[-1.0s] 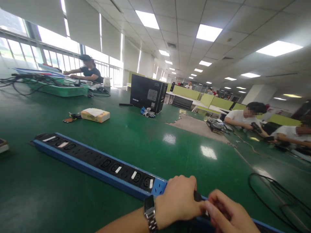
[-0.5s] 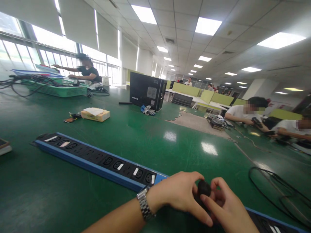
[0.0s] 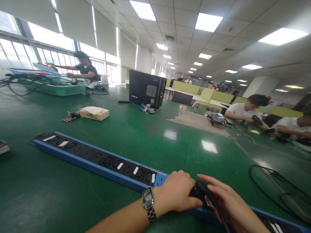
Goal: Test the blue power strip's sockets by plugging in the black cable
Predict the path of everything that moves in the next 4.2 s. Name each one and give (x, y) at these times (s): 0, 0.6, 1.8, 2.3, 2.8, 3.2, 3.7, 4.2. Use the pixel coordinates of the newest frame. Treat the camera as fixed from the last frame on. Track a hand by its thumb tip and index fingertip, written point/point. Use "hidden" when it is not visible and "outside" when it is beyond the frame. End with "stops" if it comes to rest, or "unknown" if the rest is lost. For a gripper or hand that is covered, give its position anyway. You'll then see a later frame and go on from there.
black power cable with plug: (202, 190) (204, 196) (199, 195) (215, 188) (231, 202) (239, 210) (260, 213) (262, 219)
left hand: (205, 210)/(194, 193) (200, 218)/(192, 188) (199, 218)/(191, 190) (200, 219)/(193, 188) (200, 219)/(193, 187) (200, 219)/(193, 187) (195, 218)/(194, 186) (195, 218)/(194, 185)
right hand: (205, 185)/(198, 178) (202, 190)/(200, 192) (196, 191)/(194, 193) (209, 188)/(206, 186) (223, 196)/(224, 202) (237, 200)/(233, 201) (259, 209)/(251, 203) (260, 213)/(252, 208)

